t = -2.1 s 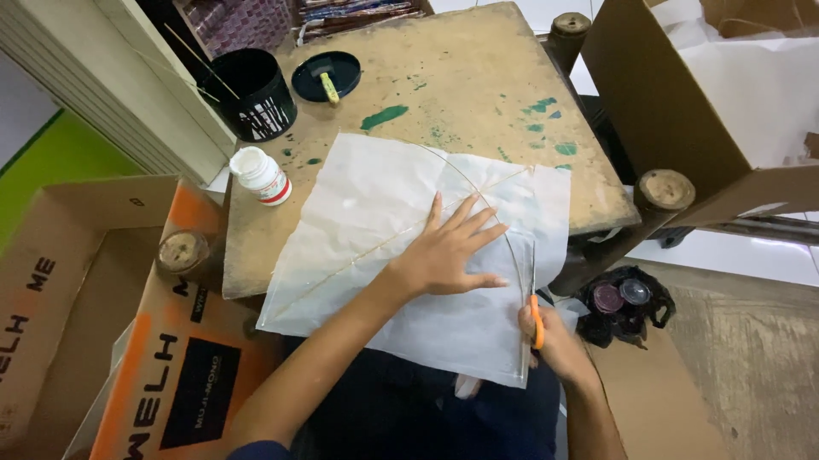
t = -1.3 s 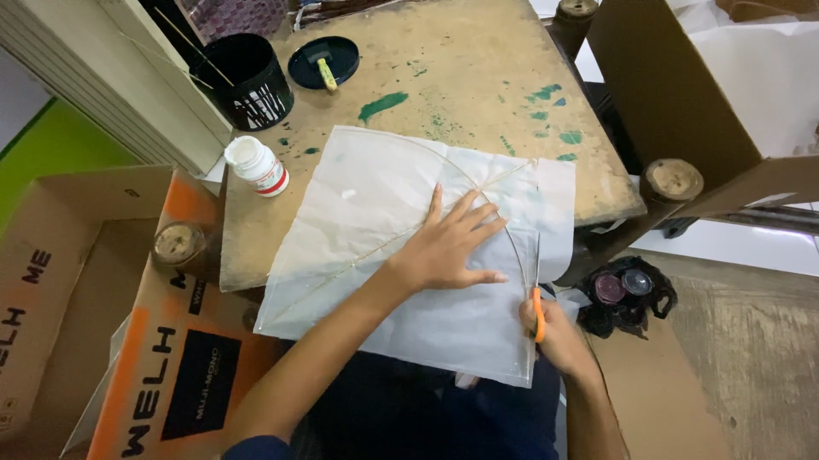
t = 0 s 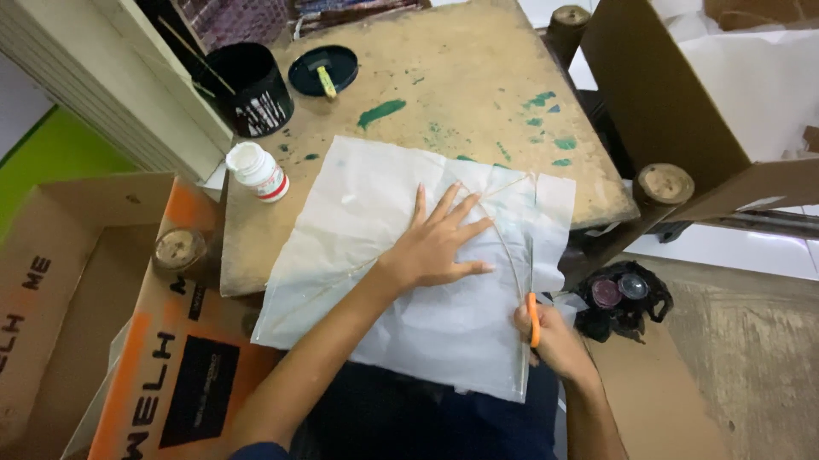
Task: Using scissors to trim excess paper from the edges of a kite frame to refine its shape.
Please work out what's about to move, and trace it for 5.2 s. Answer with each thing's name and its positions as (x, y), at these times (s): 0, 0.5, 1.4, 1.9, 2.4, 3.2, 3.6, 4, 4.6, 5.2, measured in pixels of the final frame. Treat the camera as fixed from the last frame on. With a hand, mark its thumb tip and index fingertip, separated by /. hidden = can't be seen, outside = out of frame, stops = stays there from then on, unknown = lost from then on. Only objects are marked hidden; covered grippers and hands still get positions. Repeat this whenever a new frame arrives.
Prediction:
left hand: (491, 268)/(493, 223) (493, 277)/(495, 228) (490, 282)/(493, 231) (491, 284)/(493, 232) (489, 284)/(493, 235) (488, 289)/(490, 237) stops
right hand: (514, 304)/(533, 332) (523, 297)/(533, 324) (519, 310)/(533, 340) (521, 302)/(534, 332) (522, 303)/(535, 334) (517, 312)/(527, 351) (516, 310)/(532, 349) (515, 309)/(525, 356) (515, 303)/(533, 336) (521, 310)/(532, 342)

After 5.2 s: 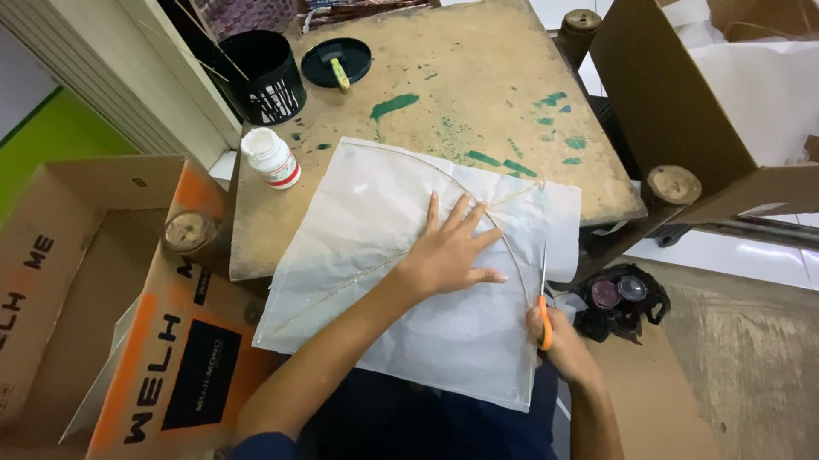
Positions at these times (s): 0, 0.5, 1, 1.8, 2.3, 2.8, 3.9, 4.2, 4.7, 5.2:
orange-handled scissors: (543, 305) (543, 302) (545, 308) (544, 302) (545, 297) (542, 292) (541, 276) (543, 272) (546, 286) (545, 295)
right hand: (530, 304)/(539, 337) (529, 298)/(536, 335) (531, 306)/(542, 353) (528, 301)/(543, 340) (529, 294)/(545, 338) (524, 292)/(540, 328) (525, 277)/(536, 312) (527, 272)/(537, 306) (533, 284)/(542, 322) (531, 294)/(542, 340)

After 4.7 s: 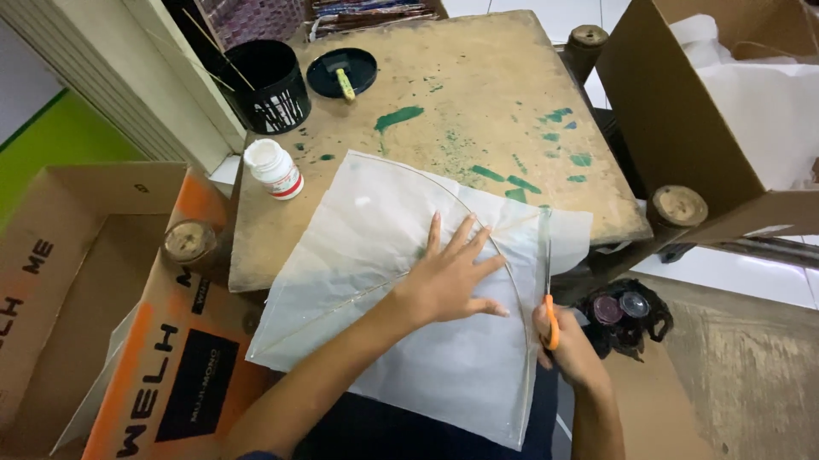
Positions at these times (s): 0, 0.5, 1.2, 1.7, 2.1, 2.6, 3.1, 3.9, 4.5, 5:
orange-handled scissors: (549, 304) (548, 313) (548, 309) (547, 302) (549, 295) (574, 300) (585, 224) (585, 153) (612, 160) (643, 172)
white paper kite with bamboo frame: (413, 293) (411, 297) (407, 295) (407, 295) (407, 296) (407, 282) (412, 229) (441, 176) (447, 163) (456, 160)
left hand: (506, 313)/(501, 263) (506, 313)/(505, 258) (504, 318)/(503, 259) (507, 318)/(504, 261) (504, 315)/(504, 260) (505, 300)/(499, 245) (502, 217)/(485, 181) (501, 136)/(489, 108) (512, 126)/(499, 102) (540, 140)/(534, 125)
right hand: (535, 302)/(544, 341) (533, 312)/(544, 360) (534, 306)/(544, 353) (534, 299)/(539, 342) (534, 292)/(541, 342) (550, 297)/(551, 348) (547, 237)/(560, 210) (589, 180)/(584, 133) (616, 194)/(602, 143) (648, 191)/(654, 141)

